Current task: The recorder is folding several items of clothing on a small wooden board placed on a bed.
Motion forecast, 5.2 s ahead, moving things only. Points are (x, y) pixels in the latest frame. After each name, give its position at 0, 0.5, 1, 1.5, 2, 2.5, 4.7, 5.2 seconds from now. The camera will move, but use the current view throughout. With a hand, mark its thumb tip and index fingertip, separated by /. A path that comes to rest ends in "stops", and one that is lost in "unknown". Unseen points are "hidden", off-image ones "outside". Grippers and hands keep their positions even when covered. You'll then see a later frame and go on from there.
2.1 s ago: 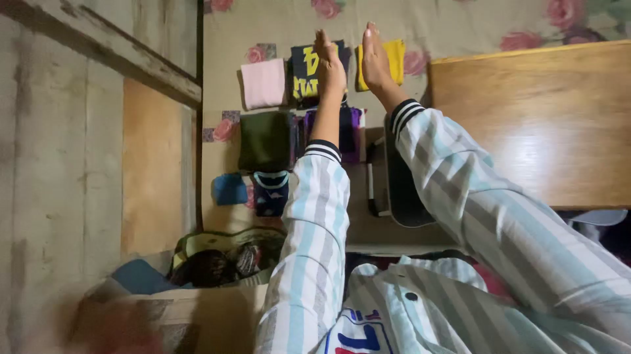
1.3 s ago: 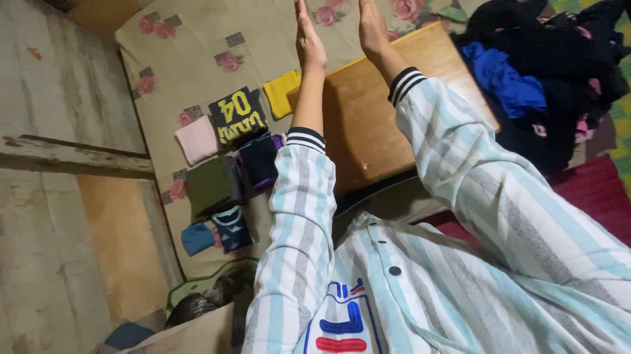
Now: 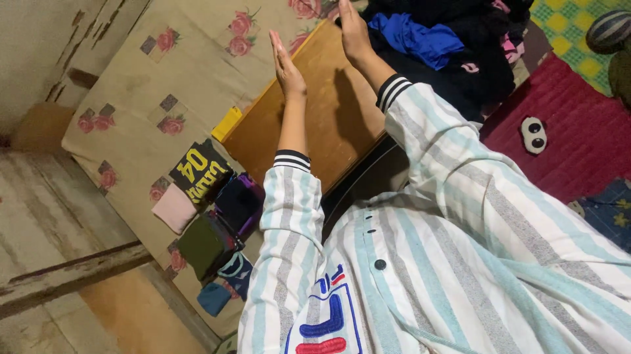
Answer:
blue T-shirt with white stripes: (416, 38) (416, 38) (416, 38) (416, 38) (439, 46) (421, 24) (273, 114) (297, 121)
left hand: (277, 47)/(269, 29) (346, 38)/(340, 25) (399, 46)/(391, 38) (420, 82)/(409, 82) (424, 87)/(409, 88) (356, 41)/(359, 40) (149, 189)/(135, 173) (125, 228)/(114, 216)
right hand: outside outside (460, 27)/(455, 23) (443, 93)/(456, 73) (442, 86)/(441, 77) (364, 45)/(365, 36) unknown

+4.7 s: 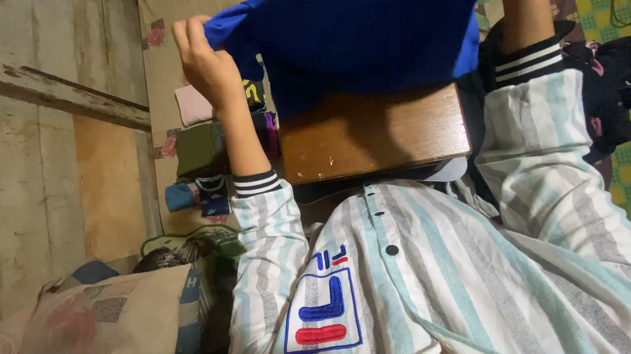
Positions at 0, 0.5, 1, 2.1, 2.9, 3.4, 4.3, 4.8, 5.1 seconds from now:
blue T-shirt with white stripes: (360, 44) (389, 54) (381, 86) (379, 82) (377, 96) (374, 98) stops
left hand: (206, 48)/(205, 23) (178, 57)/(179, 34) (296, 46)/(282, 30) (318, 120)/(325, 109) (298, 162)/(300, 146) (287, 151)/(284, 156) (279, 163)/(284, 170) (275, 175)/(279, 173) (275, 165)/(292, 166)

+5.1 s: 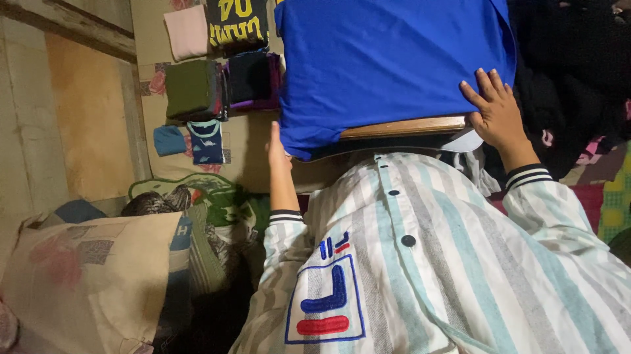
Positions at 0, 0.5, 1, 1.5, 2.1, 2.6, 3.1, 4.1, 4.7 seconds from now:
left hand: (271, 125)/(289, 127) (268, 127)/(278, 130) (265, 142)/(262, 141) (279, 115)/(270, 106) (358, 92)/(338, 61) (357, 91)/(337, 59) (360, 92)/(340, 59) (360, 92)/(340, 61) (365, 94)/(343, 61)
right hand: (473, 112)/(462, 83) (476, 113)/(462, 84) (472, 133)/(460, 104) (468, 141)/(466, 110) (450, 21)/outside outside (510, 6)/(510, 12) outside (409, 69)/(421, 34)

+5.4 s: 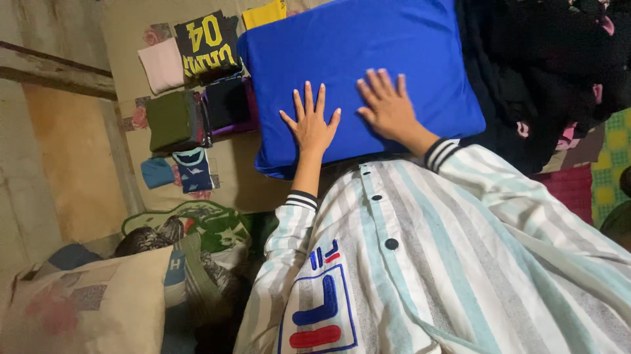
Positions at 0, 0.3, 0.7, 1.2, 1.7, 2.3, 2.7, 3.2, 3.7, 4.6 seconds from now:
blue T-shirt with white stripes: (355, 79) (357, 81) (356, 81) (360, 81) (366, 84) (366, 84) (363, 85) (361, 88) (361, 78) (360, 63)
left hand: (339, 111)/(322, 84) (320, 110)/(301, 87) (314, 108)/(290, 87) (300, 121)/(281, 102) (273, 173)/(266, 167) (296, 184)/(294, 181) (269, 191)/(268, 178) (243, 210)/(243, 194) (229, 149)/(231, 143) (250, 121)/(256, 125)
right hand: (359, 111)/(361, 79) (423, 81)/(439, 51) (418, 77)/(438, 50) (426, 96)/(441, 64) (458, 146)/(475, 112) (451, 139)/(470, 113) (462, 135)/(467, 112) (494, 133)/(484, 126) (511, 88)/(506, 86) (485, 66)/(495, 74)

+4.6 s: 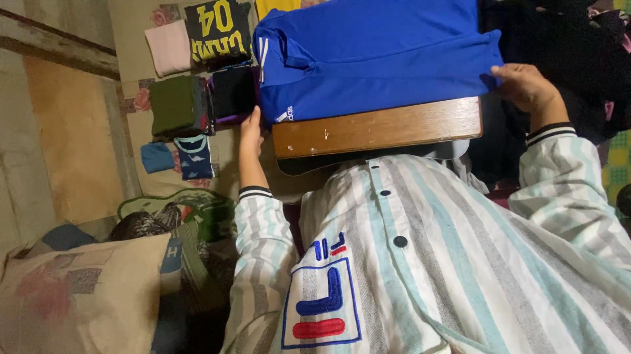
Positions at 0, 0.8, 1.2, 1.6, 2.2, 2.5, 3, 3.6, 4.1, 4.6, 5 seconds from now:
blue T-shirt with white stripes: (373, 57) (379, 63) (378, 63) (375, 67) (371, 67) (370, 65) (371, 58) (369, 63) (368, 67) stops
left hand: (256, 106)/(261, 112) (252, 122)/(253, 121) (246, 117)/(248, 119) (258, 128)/(254, 128) (303, 88)/(321, 66) (309, 84)/(309, 74) (344, 102)/(331, 77) (298, 105)/(269, 89) (308, 111)/(277, 95) (314, 112)/(291, 90) (320, 116)/(290, 91)
right hand: (497, 71)/(505, 80) (513, 84)/(514, 85) (515, 74)/(515, 73) (501, 82)/(504, 86) (435, 69)/(431, 61) (435, 63)/(436, 62) (372, 103)/(368, 76) (431, 72)/(458, 41) (411, 85)/(430, 51) (376, 85)/(378, 62) (315, 92)/(313, 70)

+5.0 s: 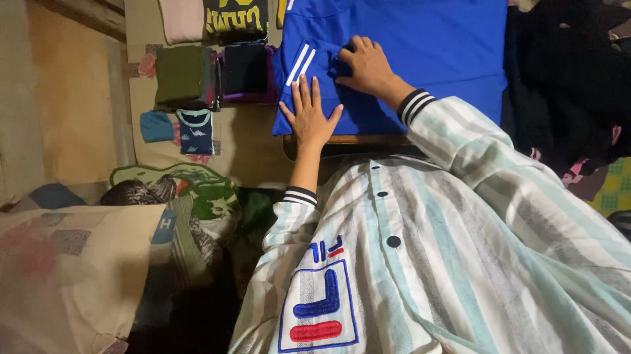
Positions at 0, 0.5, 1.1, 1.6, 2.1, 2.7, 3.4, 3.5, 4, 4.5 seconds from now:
blue T-shirt with white stripes: (392, 63) (392, 64) (392, 74) (397, 79) (395, 80) (399, 84) (405, 95) (405, 93) (405, 91) (403, 109)
left hand: (341, 107)/(313, 77) (342, 108)/(313, 76) (333, 90)/(314, 66) (333, 92)/(315, 63) (337, 78)/(324, 50) (329, 61)/(316, 45) (318, 8)/(294, 4) (317, 13)/(297, 10) (305, 12)/(297, 10) (281, 105)/(286, 96)
right hand: (338, 81)/(339, 57) (333, 87)/(325, 65) (423, 73)/(441, 41) (413, 94)/(431, 61) (400, 88)/(411, 53) (485, 32)/(501, 7) (500, 19)/(500, 7) (499, 19)/(504, 9) (522, 16)/(522, 14) (526, 92)/(527, 94)

